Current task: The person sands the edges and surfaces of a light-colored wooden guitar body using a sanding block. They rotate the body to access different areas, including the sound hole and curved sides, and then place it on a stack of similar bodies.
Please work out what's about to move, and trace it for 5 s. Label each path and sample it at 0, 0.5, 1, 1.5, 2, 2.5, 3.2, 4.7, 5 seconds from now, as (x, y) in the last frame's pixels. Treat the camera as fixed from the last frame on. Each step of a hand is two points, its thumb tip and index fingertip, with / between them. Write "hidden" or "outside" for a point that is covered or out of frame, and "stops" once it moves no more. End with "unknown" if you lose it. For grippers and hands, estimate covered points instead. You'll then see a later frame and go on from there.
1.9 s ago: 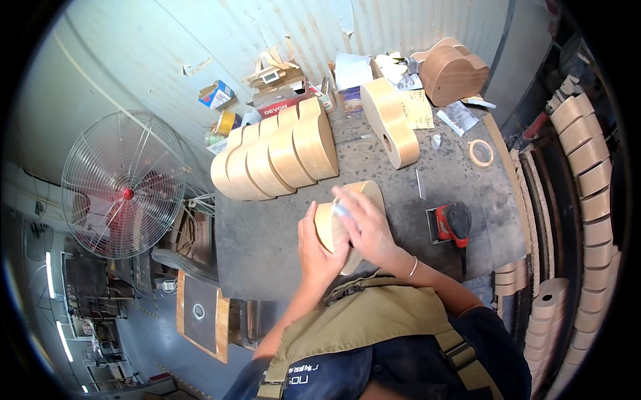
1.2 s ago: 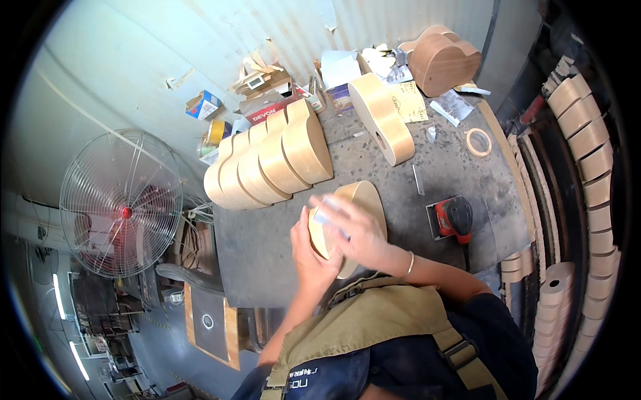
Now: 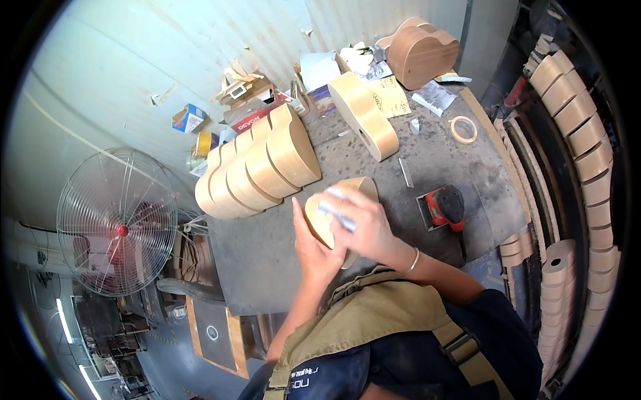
light wooden guitar body: (340, 220) (337, 223) (332, 227) (339, 232) (340, 226) (338, 236) (337, 233) (337, 232) (344, 226)
blue and white sanding block: (335, 214) (325, 220) (337, 201) (352, 204) (335, 223) (349, 198) (356, 188) (347, 210) (330, 217)
left hand: (342, 230)/(292, 199) (333, 237)/(284, 207) (331, 241)/(283, 208) (339, 251)/(315, 216) (338, 249)/(312, 214) (329, 249)/(304, 217) (321, 250)/(299, 220) (333, 244)/(309, 216) (332, 241)/(305, 214)
right hand: (335, 212)/(324, 192) (325, 225)/(311, 204) (332, 202)/(324, 181) (343, 204)/(332, 192) (334, 217)/(323, 198) (347, 201)/(338, 183) (350, 196)/(343, 178) (342, 214)/(332, 190) (331, 217)/(322, 192)

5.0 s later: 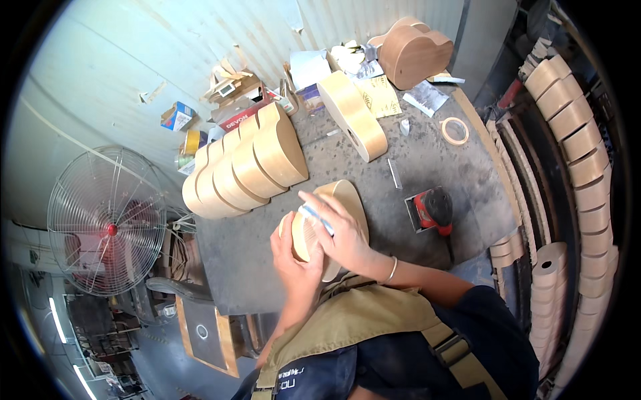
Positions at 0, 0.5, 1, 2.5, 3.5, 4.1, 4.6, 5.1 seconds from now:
light wooden guitar body: (330, 228) (322, 237) (319, 244) (327, 228) (327, 230) (330, 223) (321, 225) (322, 229)
blue and white sanding block: (316, 219) (336, 183) (335, 201) (340, 203) (355, 179) (308, 249) (306, 231) (316, 204)
left hand: (318, 243)/(291, 216) (307, 253)/(282, 227) (311, 262)/(288, 234) (327, 227)/(295, 202) (328, 245)/(294, 222) (327, 242)/(293, 217) (318, 237)/(285, 217) (322, 234)/(288, 215)
right hand: (316, 219)/(307, 194) (335, 195)/(325, 179) (331, 213)/(318, 199) (337, 197)/(329, 181) (338, 190)/(334, 175) (317, 248)/(303, 238) (312, 238)/(295, 229) (314, 221)/(300, 207)

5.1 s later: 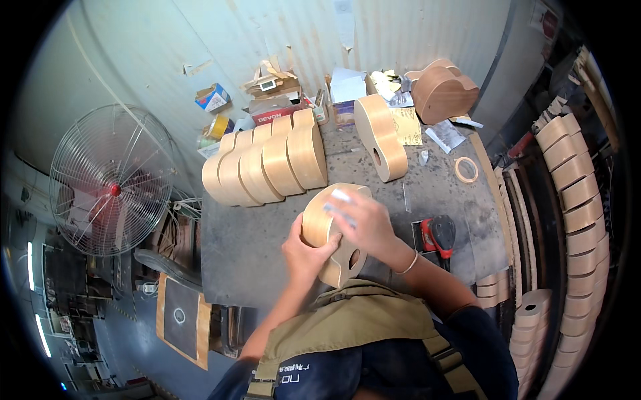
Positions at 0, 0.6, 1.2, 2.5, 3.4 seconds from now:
light wooden guitar body: (335, 232) (330, 228) (329, 234) (317, 247) (333, 242)
blue and white sanding block: (340, 205) (325, 215) (345, 198) (343, 208) (358, 213)
left hand: (335, 236)/(305, 213) (323, 235)/(298, 212) (323, 241)/(299, 217) (311, 258)/(287, 229) (344, 247)/(306, 226)
right hand: (334, 221)/(325, 206) (327, 216)/(318, 203) (337, 199)/(333, 186) (335, 209)/(330, 194) (348, 215)/(343, 202)

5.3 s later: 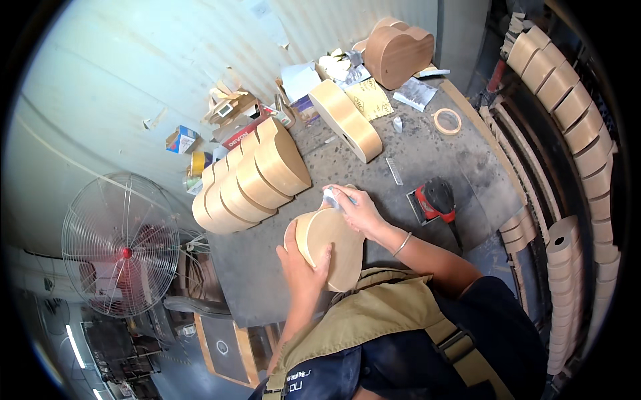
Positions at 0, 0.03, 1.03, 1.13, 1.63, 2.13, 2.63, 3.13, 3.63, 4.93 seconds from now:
blue and white sanding block: (338, 197) (340, 197) (340, 190) (353, 179) (338, 201) (343, 191) (348, 192) (350, 189) (299, 234) (346, 186)
left hand: (329, 250)/(293, 226) (329, 250)/(295, 224) (323, 252)/(292, 224) (325, 252)/(294, 223) (319, 261)/(288, 231) (317, 262)/(288, 231) (315, 268)/(285, 239) (313, 265)/(283, 238) (319, 257)/(288, 229) (338, 231)/(310, 210)
right hand: (332, 192)/(320, 193) (331, 192)/(320, 193) (336, 191)/(332, 180) (346, 182)/(344, 175) (337, 198)/(334, 187) (338, 192)/(336, 185) (344, 191)/(344, 184) (345, 192)/(342, 181) (298, 242)/(286, 227) (350, 183)/(339, 176)

